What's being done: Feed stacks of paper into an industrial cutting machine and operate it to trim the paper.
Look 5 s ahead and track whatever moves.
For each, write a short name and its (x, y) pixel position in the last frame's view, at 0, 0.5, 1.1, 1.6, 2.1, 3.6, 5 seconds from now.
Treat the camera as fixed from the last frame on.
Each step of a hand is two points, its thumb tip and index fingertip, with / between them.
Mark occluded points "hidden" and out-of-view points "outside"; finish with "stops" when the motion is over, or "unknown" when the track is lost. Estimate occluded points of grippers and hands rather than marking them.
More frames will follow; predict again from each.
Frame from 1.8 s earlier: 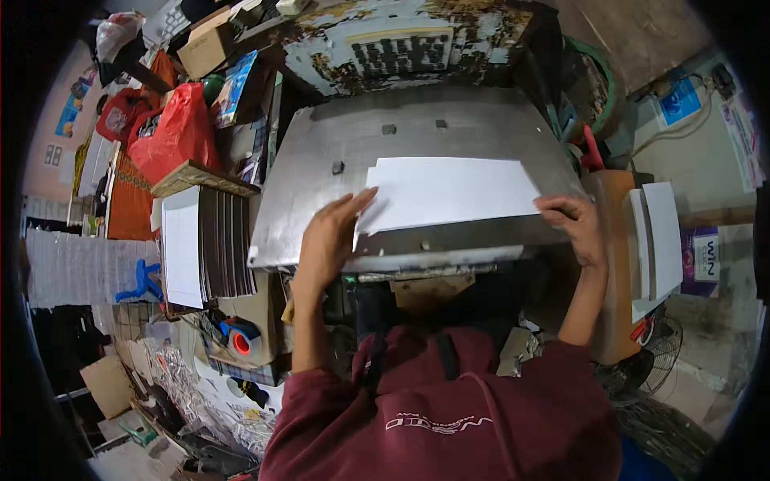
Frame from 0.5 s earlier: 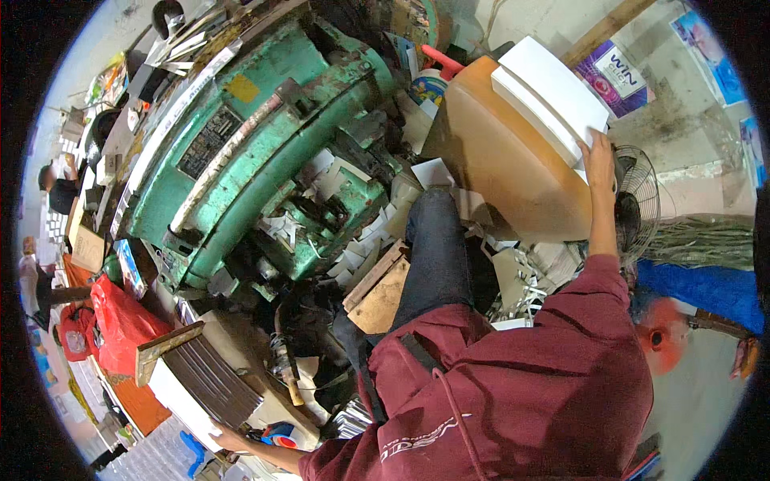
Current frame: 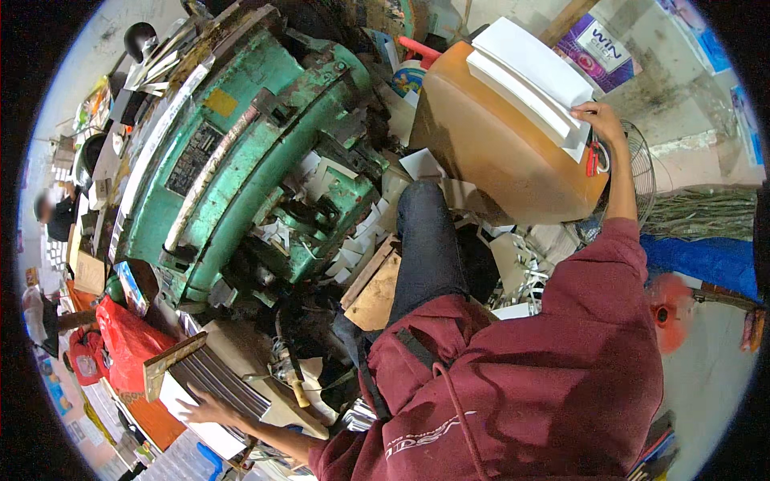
white paper sheet: hidden hidden (281, 340) (185, 427) (193, 419) (193, 419) hidden
white paper sheet: (534, 63) (546, 45) (265, 242) hidden hidden (317, 299) (194, 426)
white paper sheet: hidden hidden (531, 76) (531, 76) (531, 76) (286, 216) hidden
white paper sheet: hidden hidden hidden hidden hidden (526, 81) (542, 62)
left hand: (190, 385)/(173, 397) (177, 258)/(158, 242) (293, 396)/(271, 362) (235, 440)/(213, 437) (229, 422)/(234, 445) (311, 367)/(287, 334) (221, 423)/(212, 450)
right hand: (576, 114)/(578, 112) (605, 79)/(603, 73) (323, 191)/(319, 182) (434, 73)/(439, 40) (580, 111)/(586, 98) (342, 164)/(341, 164) (585, 110)/(588, 102)

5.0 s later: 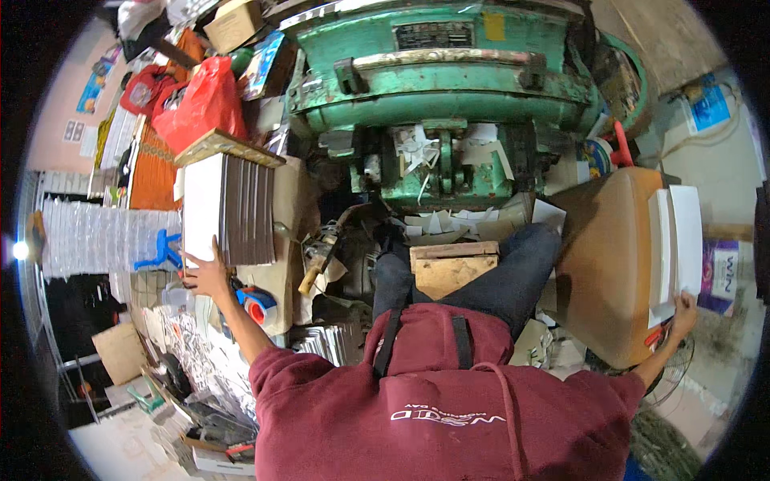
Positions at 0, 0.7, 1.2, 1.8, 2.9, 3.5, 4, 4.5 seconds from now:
white paper sheet: hidden hidden (440, 197) (171, 203) (191, 219) (191, 219) (191, 219) hidden
white paper sheet: (687, 240) (709, 231) (501, 152) hidden hidden (435, 120) (386, 235) (185, 215)
white paper sheet: hidden hidden (689, 248) (689, 248) (693, 248) (698, 190) (437, 143) hidden
left hand: (218, 234)/(184, 245) (357, 79)/(339, 49) (417, 253)/(408, 206) (172, 267)/(161, 240) (216, 231)/(198, 248) (388, 130)/(382, 108) (317, 276)/(334, 233) (214, 255)/(199, 231)
right hand: (682, 299)/(688, 297) (714, 291)/(716, 286) (587, 172)/(581, 168) (546, 83)/(564, 55) (682, 298)/(685, 296) (716, 264)/(717, 254) (522, 147)/(516, 144) (582, 122)/(602, 97)

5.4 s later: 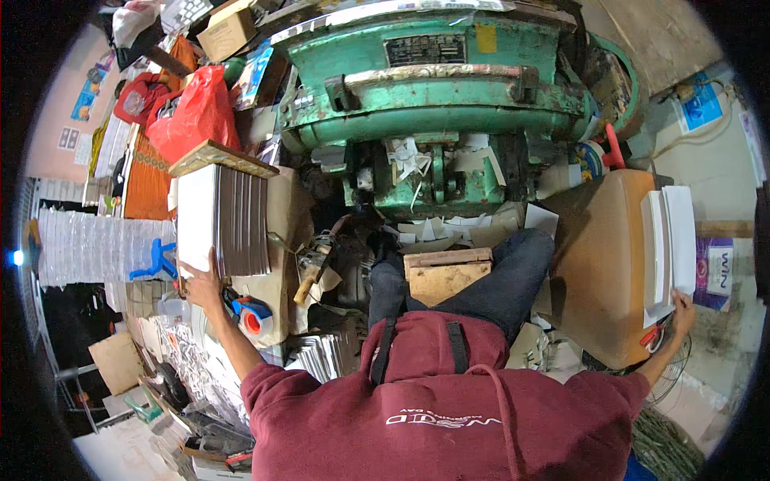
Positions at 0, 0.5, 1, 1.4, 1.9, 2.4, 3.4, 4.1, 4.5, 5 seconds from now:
white paper sheet: hidden hidden (429, 242) (217, 214) (193, 227) (194, 226) (194, 226) (194, 226) hidden hidden
white paper sheet: (681, 239) (697, 236) (470, 170) (427, 123) hidden hidden (433, 148) (137, 252) (183, 230) (186, 239)
white paper sheet: hidden hidden (677, 241) (677, 241) (677, 241) (677, 241) (579, 139) (423, 107) hidden hidden
left hand: (210, 258)/(179, 260) (324, 107)/(308, 72) (388, 276)/(390, 232) (183, 302)/(161, 265) (211, 265)/(195, 246) (214, 262)/(187, 271) (409, 186)/(390, 149) (173, 291)/(149, 258) (210, 262)/(194, 250) (214, 259)/(186, 275)
right hand: (675, 292)/(677, 290) (704, 282)/(705, 277) (560, 177)/(553, 177) (518, 136)/(538, 99) (629, 209)/(651, 202) (671, 288)/(680, 281) (657, 200)/(651, 192) (555, 133)/(580, 100) (647, 243)/(668, 244) (668, 295)/(675, 287)

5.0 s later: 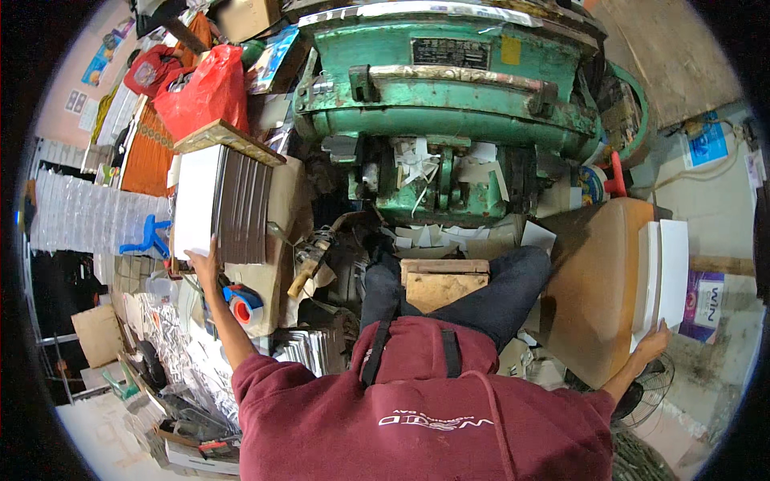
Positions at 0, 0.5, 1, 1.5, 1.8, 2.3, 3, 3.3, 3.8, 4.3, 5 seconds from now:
white paper sheet: hidden hidden (451, 151) (381, 233) (161, 206) (196, 201) (194, 209) (194, 209) (194, 209) (194, 209) hidden
white paper sheet: (674, 272) (674, 270) (679, 228) (451, 149) hidden hidden hidden hidden (449, 202) (180, 191) (197, 202)
left hand: (214, 238)/(183, 251) (260, 173)/(217, 158) (416, 173)/(401, 139) (317, 284)/(328, 244) (175, 286)/(154, 252) (209, 248)/(198, 222) (231, 207)/(195, 206) (331, 122)/(303, 82) (430, 246)/(414, 188) (176, 272)/(159, 235) (212, 234)/(195, 226)
right hand: (659, 325)/(666, 318) (665, 324)/(666, 322) (709, 298)/(712, 288) (533, 165)/(526, 163) (525, 76)/(548, 51) (651, 263)/(672, 267) (667, 322)/(667, 324) (678, 326)/(683, 320) (656, 321)/(670, 311) (663, 319)/(667, 313) (686, 324)/(689, 320)

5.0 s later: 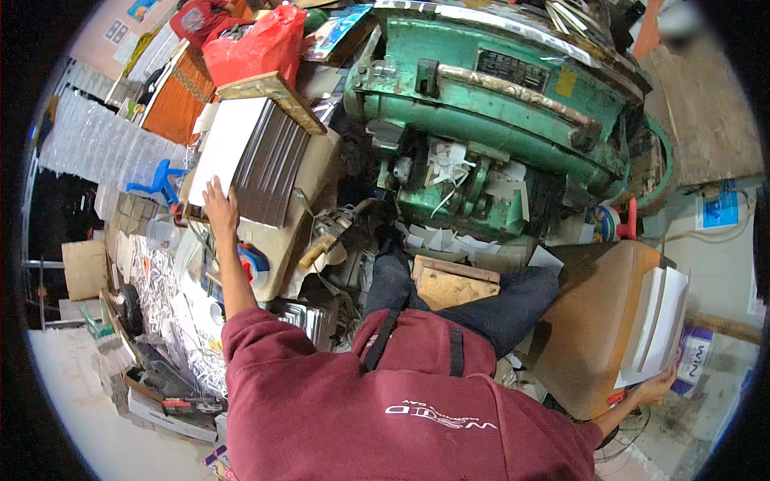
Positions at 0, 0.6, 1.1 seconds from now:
white paper sheet: (669, 322) (680, 280) (606, 179)
left hand: (231, 188)/(215, 175) (458, 166)/(451, 67) (494, 150)/(509, 143)
right hand: (670, 369)/(673, 366) (710, 312)/(714, 296) (651, 250)/(650, 231)

